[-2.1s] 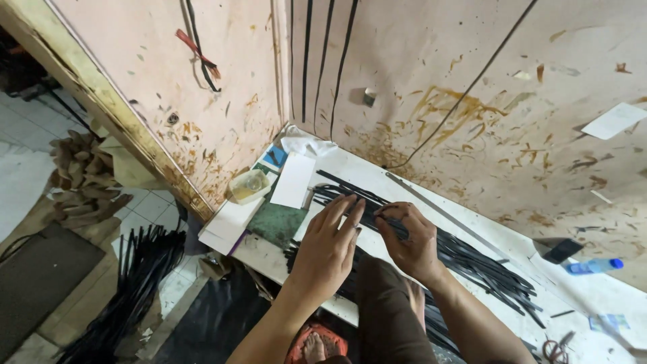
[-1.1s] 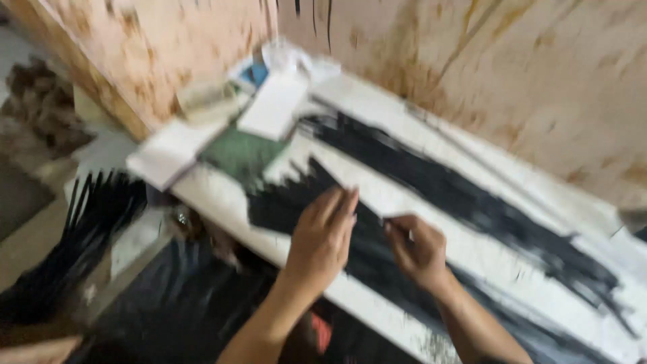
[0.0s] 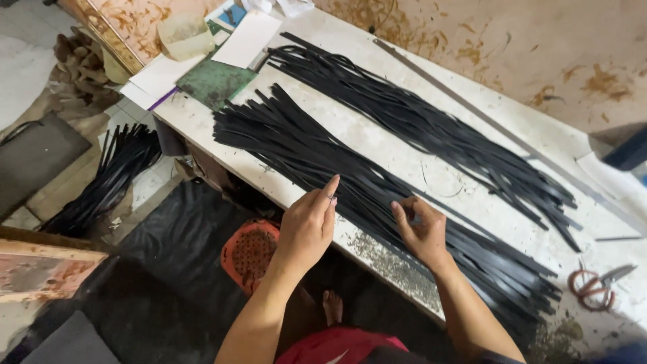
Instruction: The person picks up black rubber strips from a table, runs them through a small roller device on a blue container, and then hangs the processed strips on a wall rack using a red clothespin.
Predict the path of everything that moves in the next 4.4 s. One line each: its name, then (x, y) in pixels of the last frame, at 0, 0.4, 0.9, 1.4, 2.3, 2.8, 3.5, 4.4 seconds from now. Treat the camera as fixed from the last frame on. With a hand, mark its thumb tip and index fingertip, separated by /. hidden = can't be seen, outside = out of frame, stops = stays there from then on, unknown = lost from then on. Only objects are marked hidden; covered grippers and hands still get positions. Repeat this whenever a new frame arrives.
black rubber strip: hidden hidden hidden hidden hidden hidden (495, 259) outside
left hand: (334, 200)/(340, 177) (362, 254)/(377, 230) (449, 275)/(459, 249) (514, 250)/(507, 248) (494, 235)/(476, 242) (492, 237)/(477, 242) (511, 234)/(508, 232) outside
right hand: (396, 205)/(399, 212) (431, 257)/(432, 265) (470, 280)/(474, 279) (458, 265)/(460, 260) (427, 251)/(427, 242) (425, 243)/(428, 239) (497, 260)/(491, 263) outside

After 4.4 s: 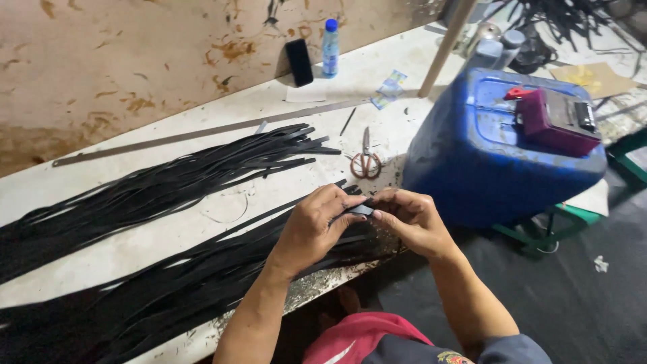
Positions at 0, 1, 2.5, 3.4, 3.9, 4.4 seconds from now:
black rubber strip: (339, 217) (474, 100) (529, 85) (526, 93) (518, 99) (492, 102)
left hand: (362, 215)/(367, 199) (520, 116)/(522, 121) (572, 92)/(572, 91) (569, 96)/(568, 97) (577, 103)/(577, 106) (578, 108)/(577, 112)
right hand: (373, 215)/(371, 208) (601, 139)/(600, 147) (592, 96)/(595, 96) (589, 102)/(592, 102) (605, 109)/(609, 106) (615, 111)/(618, 109)

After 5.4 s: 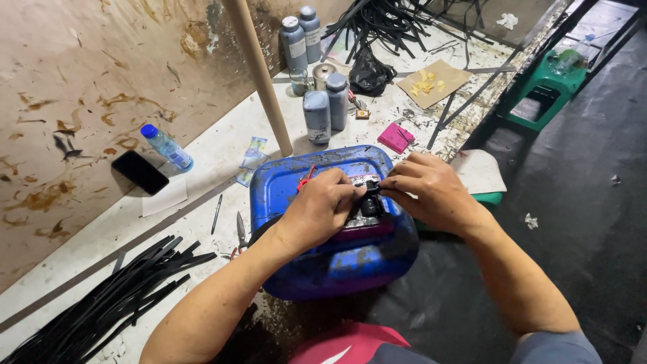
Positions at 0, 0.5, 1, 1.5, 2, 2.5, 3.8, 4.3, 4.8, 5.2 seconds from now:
black rubber strip: (269, 224) (271, 219) (270, 217) (274, 214) (275, 213) (277, 212) (325, 200) (350, 192) (363, 189) (368, 192)
right hand: (381, 189)/(385, 189) (392, 190)/(397, 187) (403, 188)/(406, 187) (404, 189)/(408, 190) (405, 190)/(411, 190) (402, 191)/(406, 192) (372, 192)/(377, 195) (373, 192)/(379, 195) (369, 192)/(375, 194) (378, 191)/(384, 193)

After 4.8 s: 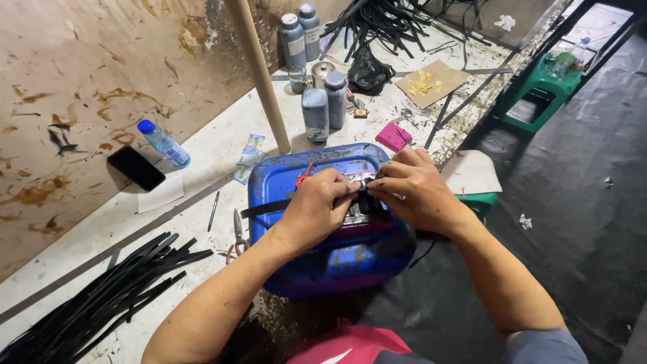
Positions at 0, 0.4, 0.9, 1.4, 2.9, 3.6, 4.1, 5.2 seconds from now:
black rubber strip: (362, 188) (367, 190) (367, 191) (370, 192) (370, 192) (389, 194) stops
right hand: (369, 191)/(375, 193) (378, 190)/(384, 192) (375, 192)/(381, 194) (378, 192)/(384, 194) (373, 194)/(377, 196) (400, 194)/(406, 197) (400, 194)/(406, 195) (387, 196)/(393, 197)

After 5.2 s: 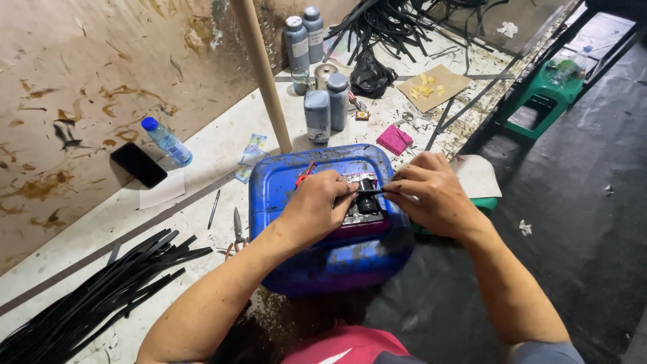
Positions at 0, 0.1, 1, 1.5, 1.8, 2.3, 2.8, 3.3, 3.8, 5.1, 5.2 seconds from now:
black rubber strip: (389, 192) (385, 191) (388, 193) (403, 194) (419, 195) (430, 245) (378, 351) outside outside outside outside
left hand: (355, 194)/(357, 193) (355, 194)/(358, 193) (360, 193)/(362, 192) (382, 195)/(387, 187) (389, 189)/(399, 170) (401, 255)/(396, 255) (354, 348)/(355, 354) outside outside outside outside
right hand: (384, 193)/(390, 194) (373, 190)/(377, 193) (386, 188)/(392, 193) (408, 189)/(414, 193) (427, 192)/(432, 195) (435, 247)/(444, 250) (378, 355)/(387, 355) outside outside outside outside

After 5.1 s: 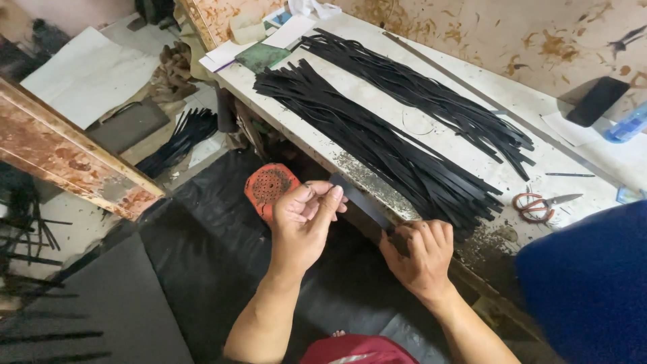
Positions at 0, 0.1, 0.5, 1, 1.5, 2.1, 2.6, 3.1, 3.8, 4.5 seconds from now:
black rubber strip: (384, 224) (379, 225) (361, 222) (345, 228) (321, 229) (298, 235) (279, 250) (267, 256) (272, 242) (281, 236)
left hand: (341, 192)/(343, 193) (324, 192)/(328, 191) (349, 223)/(345, 224) (321, 218)/(320, 229) (281, 231)/(286, 238) (283, 243)/(284, 241) (288, 251)/(286, 245) (277, 254)/(278, 253) (238, 239)/(246, 233) (223, 220)/(238, 212)
right hand: (382, 232)/(398, 234) (377, 233)/(391, 235) (357, 225)/(369, 238) (338, 263)/(335, 263) (346, 236)/(347, 240) (331, 234)/(329, 241) (308, 245)/(308, 246) (299, 254)/(301, 256) (304, 246)/(304, 248) (333, 249)/(332, 245)

